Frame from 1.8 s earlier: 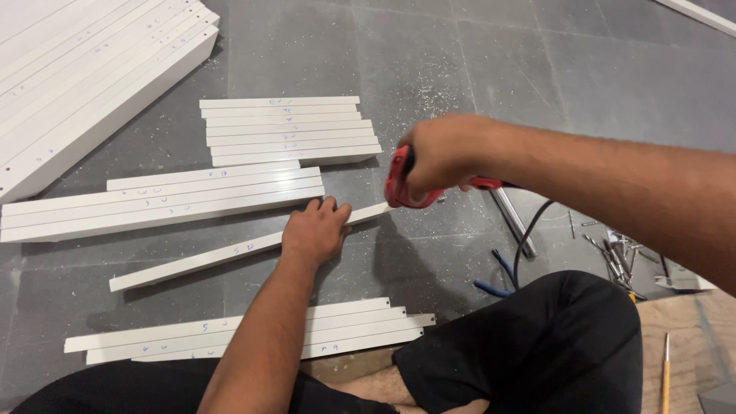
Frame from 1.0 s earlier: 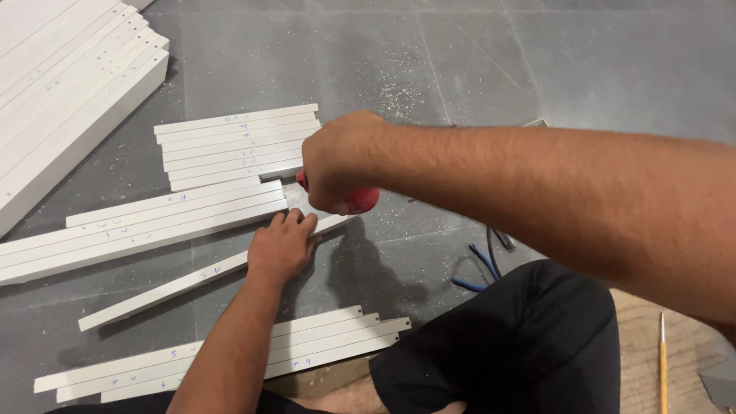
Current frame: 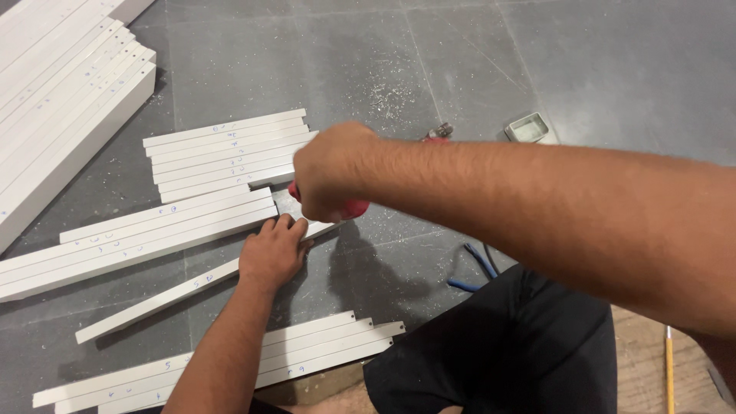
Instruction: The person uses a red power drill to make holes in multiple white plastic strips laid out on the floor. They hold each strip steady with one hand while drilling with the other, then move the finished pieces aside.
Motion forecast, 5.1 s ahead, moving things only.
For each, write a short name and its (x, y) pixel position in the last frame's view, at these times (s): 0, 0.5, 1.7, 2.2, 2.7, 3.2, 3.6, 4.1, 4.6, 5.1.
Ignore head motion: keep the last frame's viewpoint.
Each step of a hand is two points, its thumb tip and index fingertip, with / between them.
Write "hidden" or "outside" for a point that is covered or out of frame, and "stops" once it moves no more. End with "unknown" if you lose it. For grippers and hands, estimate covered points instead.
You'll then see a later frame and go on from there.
red power drill: (343, 207) (358, 193) (413, 174) (408, 176) (421, 181) (401, 186) (399, 188) (377, 182) (352, 187) (332, 196)
long white plastic strip: (214, 277) (212, 279) (225, 323) (221, 328) stops
long white plastic strip: (132, 256) (132, 256) (132, 256) (152, 242) (195, 260) (194, 263) stops
left hand: (310, 245)/(300, 230) (307, 248)/(299, 234) (307, 278)/(299, 272) (262, 224)/(247, 204) (313, 236)/(302, 221) stops
right hand: (352, 207)/(343, 203) (381, 205)/(360, 195) (423, 180)/(418, 162) (417, 188)/(411, 167) (429, 194)/(419, 163) (401, 207)/(394, 165) (401, 209)/(397, 164) (362, 200)/(366, 171) (346, 203)/(348, 175) (355, 217)/(345, 183)

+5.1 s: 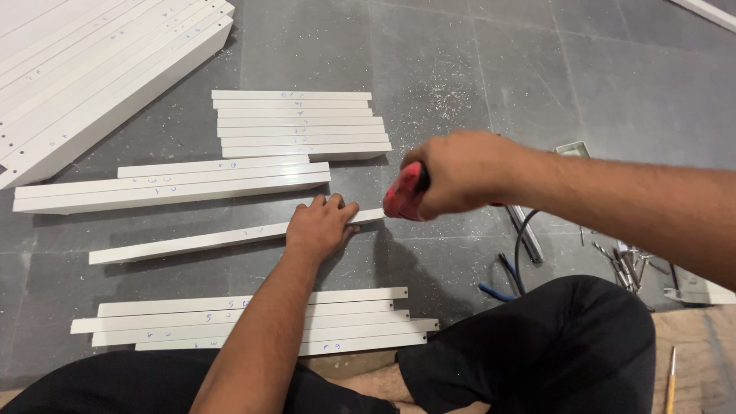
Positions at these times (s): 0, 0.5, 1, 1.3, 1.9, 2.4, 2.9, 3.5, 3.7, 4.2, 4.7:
red power drill: (409, 193) (477, 230) (492, 223) (492, 231) (493, 230) (492, 232) (459, 265) (449, 277) (447, 279) (443, 272) (505, 220)
long white plastic strip: (238, 236) (245, 241) (253, 248) (252, 247) (253, 250) (252, 250) (252, 240) (259, 242) (258, 240) (260, 230) (261, 227)
left hand: (358, 230)/(351, 211) (361, 227)/(353, 207) (363, 223)/(359, 202) (359, 217)/(361, 200) (359, 216)/(361, 201) (360, 217)/(365, 203) (360, 220)/(374, 199) (360, 230)/(373, 201) (360, 229)/(373, 201) (362, 231)/(375, 204) (375, 228)/(366, 207)
right hand: (434, 217)/(419, 182) (481, 247)/(476, 206) (505, 250)/(504, 212) (501, 258)/(499, 219) (503, 255)/(503, 220) (500, 259)/(501, 219) (468, 308)/(465, 236) (464, 326)/(457, 252) (461, 329)/(451, 253) (463, 331)/(450, 254) (513, 255)/(512, 198)

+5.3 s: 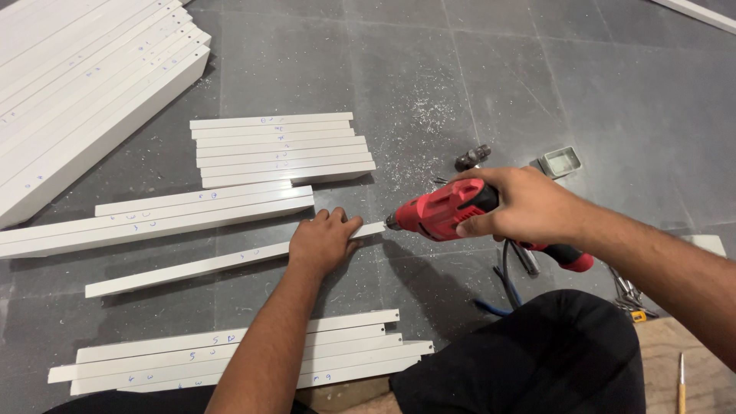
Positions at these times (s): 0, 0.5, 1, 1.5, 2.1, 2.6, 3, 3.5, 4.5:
red power drill: (458, 210) (450, 209) (433, 207) (428, 212) (426, 208) (418, 213) (405, 216) (366, 206) (387, 189)
long white plastic strip: (237, 259) (235, 259) (234, 257) (234, 257) (236, 257) (231, 255) (222, 247) (229, 263) (231, 267)
right hand: (459, 235)/(457, 187) (446, 230)/(448, 191) (422, 224)/(424, 195) (422, 233)/(423, 195) (422, 229)/(425, 195) (422, 235)/(421, 193) (419, 242)/(408, 194) (392, 215)/(392, 209) (397, 216)/(385, 207)

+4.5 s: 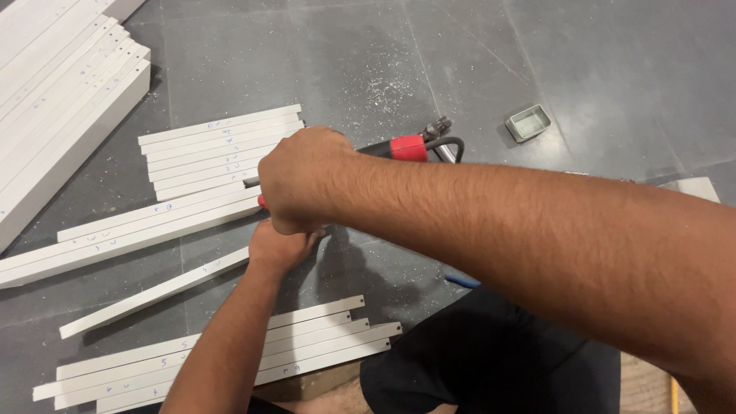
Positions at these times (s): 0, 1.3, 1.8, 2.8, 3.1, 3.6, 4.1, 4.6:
red power drill: (311, 186) (322, 204) (327, 204) (340, 196) (342, 201) (348, 188) (416, 177) (415, 175)
left hand: (321, 230)/(312, 217) (318, 237)/(306, 220) (317, 238)/(303, 225) (315, 240)/(300, 226) (315, 241)/(300, 225) (318, 242)/(305, 225) (309, 240)/(309, 223) (319, 243)/(304, 230)
right hand: (320, 214)/(314, 205) (342, 211)/(327, 199) (342, 209)/(331, 199) (358, 210)/(356, 195) (356, 216)/(358, 203) (360, 203)/(348, 174) (426, 198)/(426, 160) (436, 187)/(420, 180)

